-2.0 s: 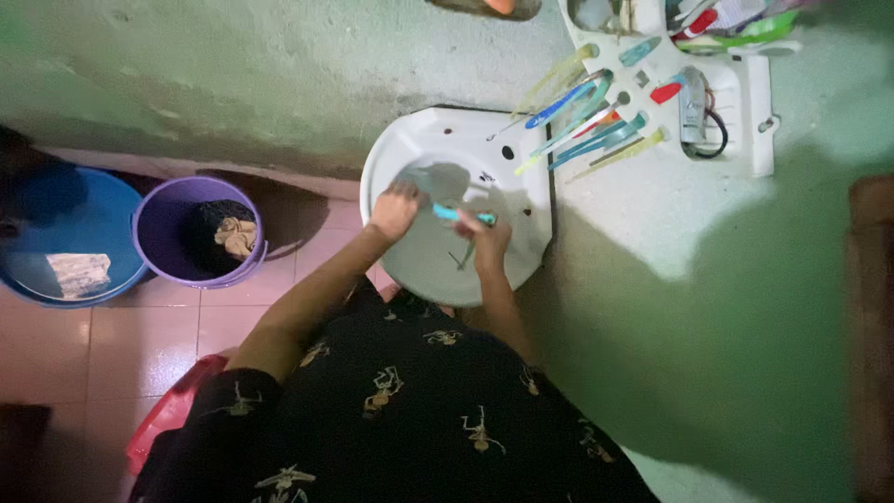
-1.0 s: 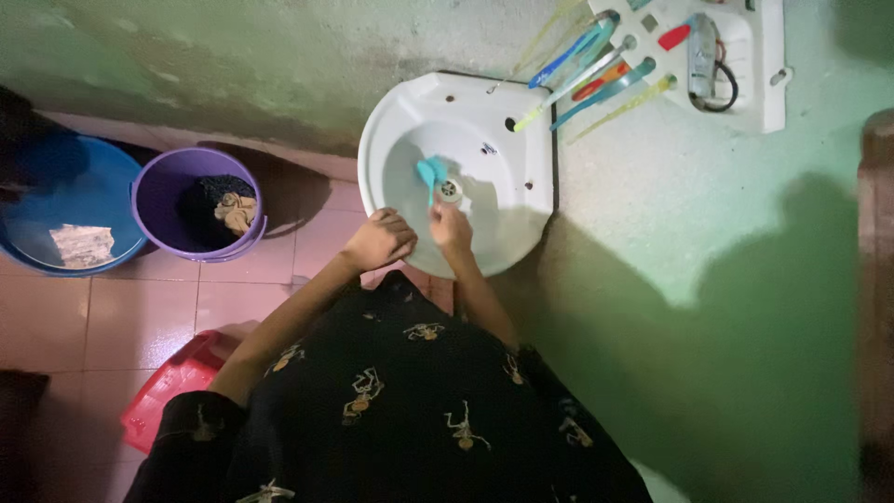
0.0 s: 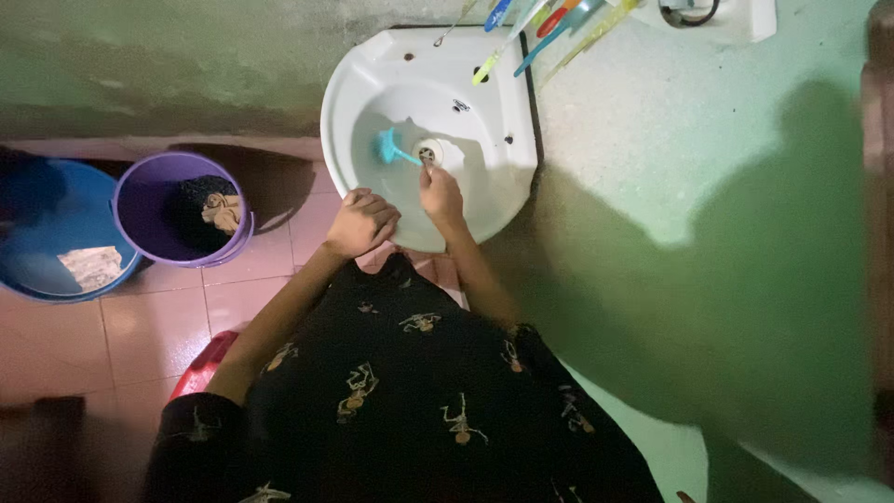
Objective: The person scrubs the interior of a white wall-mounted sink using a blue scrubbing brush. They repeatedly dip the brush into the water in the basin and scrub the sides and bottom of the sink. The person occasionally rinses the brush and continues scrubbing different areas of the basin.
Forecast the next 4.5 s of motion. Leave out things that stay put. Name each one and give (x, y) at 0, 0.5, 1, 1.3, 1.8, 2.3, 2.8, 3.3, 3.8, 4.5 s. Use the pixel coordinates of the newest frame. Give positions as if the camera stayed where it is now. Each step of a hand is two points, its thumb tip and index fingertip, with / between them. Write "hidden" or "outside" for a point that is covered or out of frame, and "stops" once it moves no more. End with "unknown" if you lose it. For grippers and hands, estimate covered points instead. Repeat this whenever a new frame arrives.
turquoise scrubbing brush: (407, 155) (429, 205) (473, 159) (454, 138) (462, 138) (462, 136) stops
right hand: (421, 168)/(425, 173) (441, 207)/(437, 199) (471, 170)/(480, 158) (462, 157)/(463, 146) (468, 159)/(473, 152) (464, 149)/(472, 146) (468, 145)/(479, 141) (459, 132)/(470, 133) (473, 148)/(485, 145) (469, 148)/(479, 145)

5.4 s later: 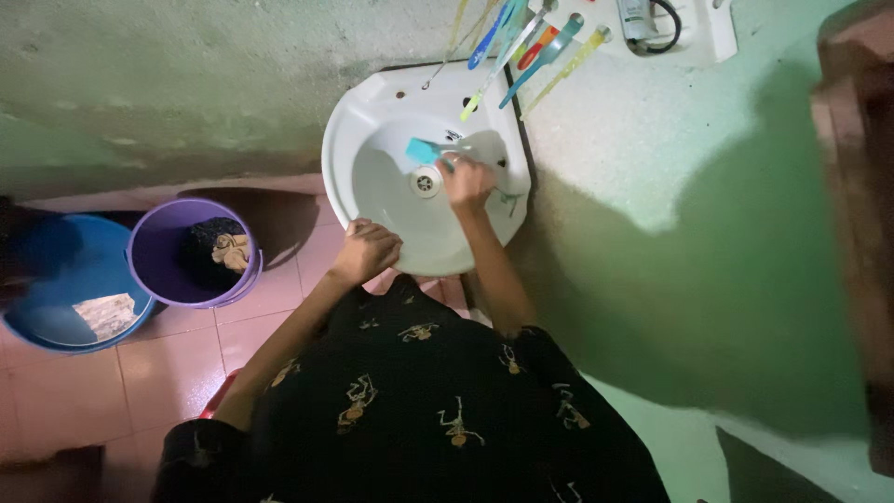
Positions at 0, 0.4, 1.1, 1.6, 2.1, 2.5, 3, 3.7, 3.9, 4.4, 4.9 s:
turquoise scrubbing brush: (437, 158) (407, 168) (399, 174) (400, 176) (424, 222) (404, 190) (412, 214) (468, 214) (466, 194) (416, 166) (407, 177)
left hand: (396, 249)/(397, 245) (396, 250)/(398, 244) (395, 250)/(396, 242) (395, 252)/(396, 246) (398, 251)/(396, 245) (398, 252)/(396, 245) (396, 258)/(397, 239) (401, 251)/(398, 232) (402, 259)/(398, 240) (410, 274)/(402, 245) (413, 285)/(404, 245)
right hand: (438, 162)/(447, 154) (428, 175)/(426, 167) (421, 175)/(418, 181) (411, 183)/(408, 177) (446, 219)/(443, 221) (422, 190)/(421, 192) (433, 221)/(427, 216) (473, 233)/(481, 229) (471, 216)/(477, 209) (418, 170)/(429, 179) (416, 192)/(419, 186)

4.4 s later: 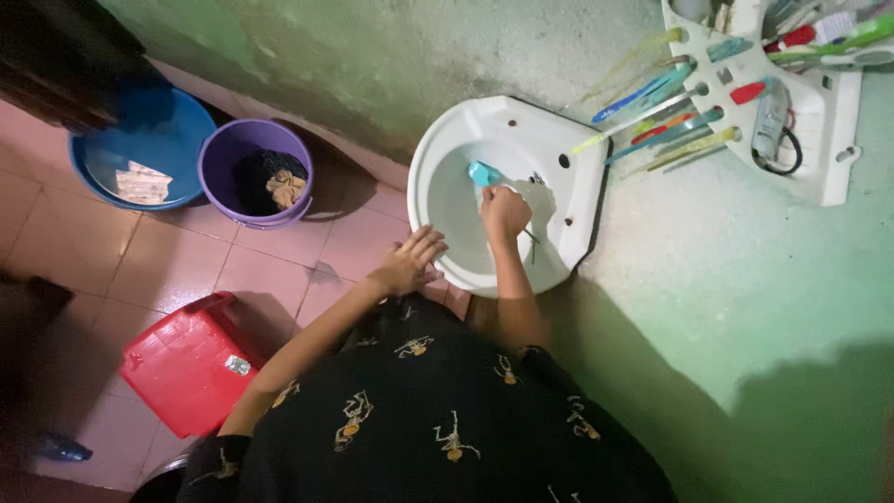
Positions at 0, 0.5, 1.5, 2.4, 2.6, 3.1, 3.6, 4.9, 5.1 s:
turquoise scrubbing brush: (485, 183) (472, 190) (464, 230) (460, 233) (462, 196) (457, 204) (465, 190) (455, 224) (457, 220)
right hand: (485, 188)/(491, 200) (475, 207)/(479, 202) (481, 237)/(478, 229) (475, 238)/(472, 234) (472, 211)/(472, 203) (467, 216)/(466, 211) (475, 202)/(475, 194) (469, 235)/(467, 228) (467, 231)/(465, 225)

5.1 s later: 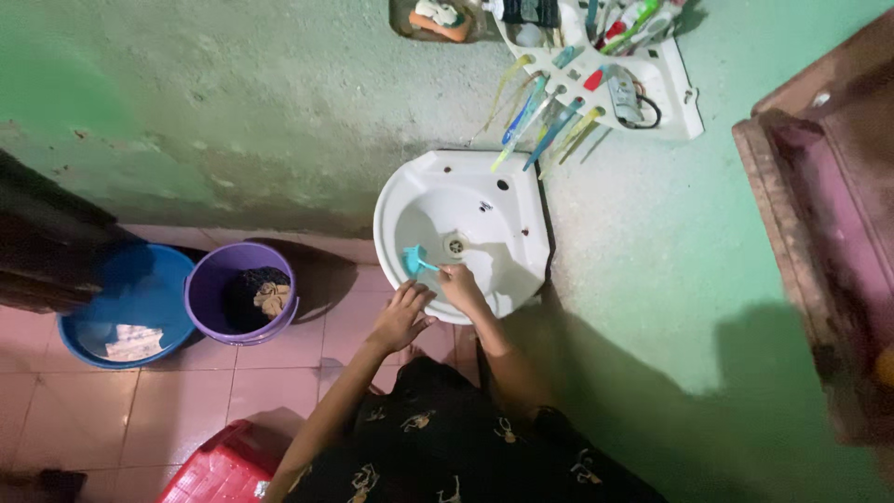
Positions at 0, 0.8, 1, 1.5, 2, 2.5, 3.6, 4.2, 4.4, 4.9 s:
turquoise scrubbing brush: (427, 265) (438, 244) (449, 275) (453, 286) (506, 288) (498, 282) (431, 274) (420, 256) (426, 250) (419, 265)
left hand: (435, 320)/(433, 293) (436, 316)/(427, 276) (436, 309)/(419, 269) (400, 279)/(360, 255) (399, 279)/(378, 252) (398, 284)/(376, 256) (288, 307)/(264, 309) (295, 302)/(298, 321) (299, 309)/(302, 319) (295, 308)/(290, 317)
right hand: (439, 272)/(437, 268) (448, 245)/(445, 245) (471, 276)/(467, 277) (469, 287)/(475, 292) (515, 294)/(521, 294) (497, 295)/(506, 292) (444, 281)/(441, 273) (435, 260)/(429, 259) (433, 254)/(426, 250) (445, 265)/(432, 267)

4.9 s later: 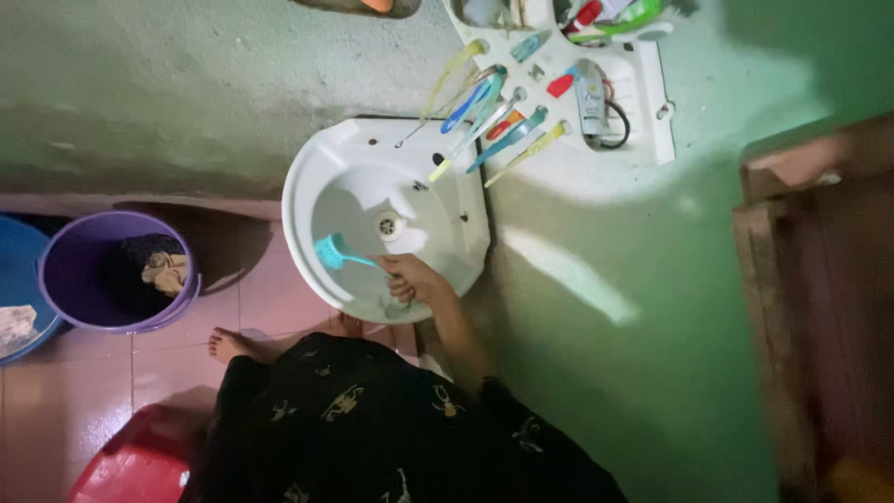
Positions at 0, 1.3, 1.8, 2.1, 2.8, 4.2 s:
turquoise scrubbing brush: (353, 258) (357, 264) (358, 267) (344, 223) (329, 234) (417, 173)
left hand: (207, 307)/(203, 315) (331, 274)/(295, 241) (332, 271)/(301, 236) (334, 276)/(307, 242) (331, 284)/(300, 248) (330, 287)/(303, 246)
right hand: (382, 260)/(368, 259) (371, 271)/(364, 261) (373, 270)/(367, 258) (352, 237)/(349, 225) (342, 244)/(335, 230) (422, 178)/(431, 179)

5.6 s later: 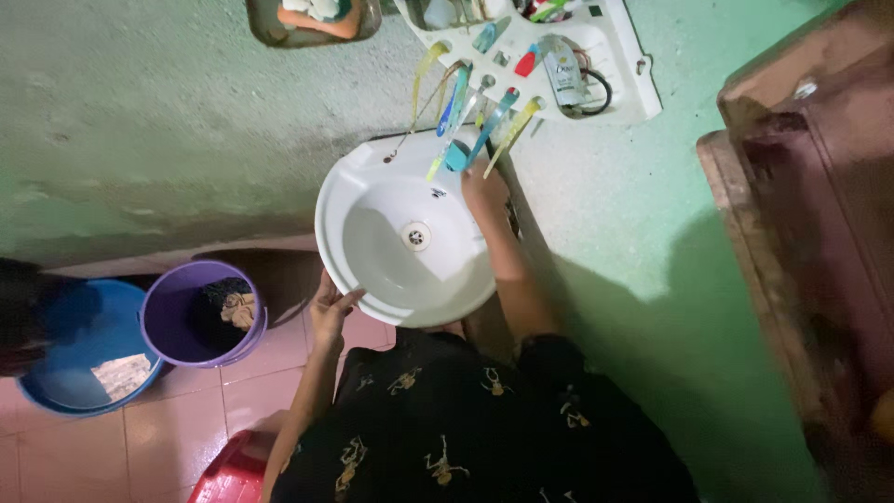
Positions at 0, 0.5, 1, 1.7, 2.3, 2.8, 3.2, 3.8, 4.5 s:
turquoise scrubbing brush: (462, 162) (486, 256) (476, 233) (497, 272) (413, 306) (379, 273) (428, 312) (324, 230) (418, 324)
left hand: (361, 294)/(339, 260) (357, 294)/(335, 259) (359, 294)/(336, 259) (363, 301)/(340, 269) (353, 312)/(336, 295) (350, 323)/(341, 302) (360, 318)/(356, 310) (351, 336)/(336, 304) (346, 322)/(340, 302)
right hand: (464, 172)/(473, 175) (489, 264)/(498, 279) (478, 239)/(484, 249) (500, 278)/(503, 278) (416, 307)/(416, 306) (389, 277)/(386, 273) (434, 320)/(438, 318) (333, 240)/(340, 238) (427, 328)/(425, 322)

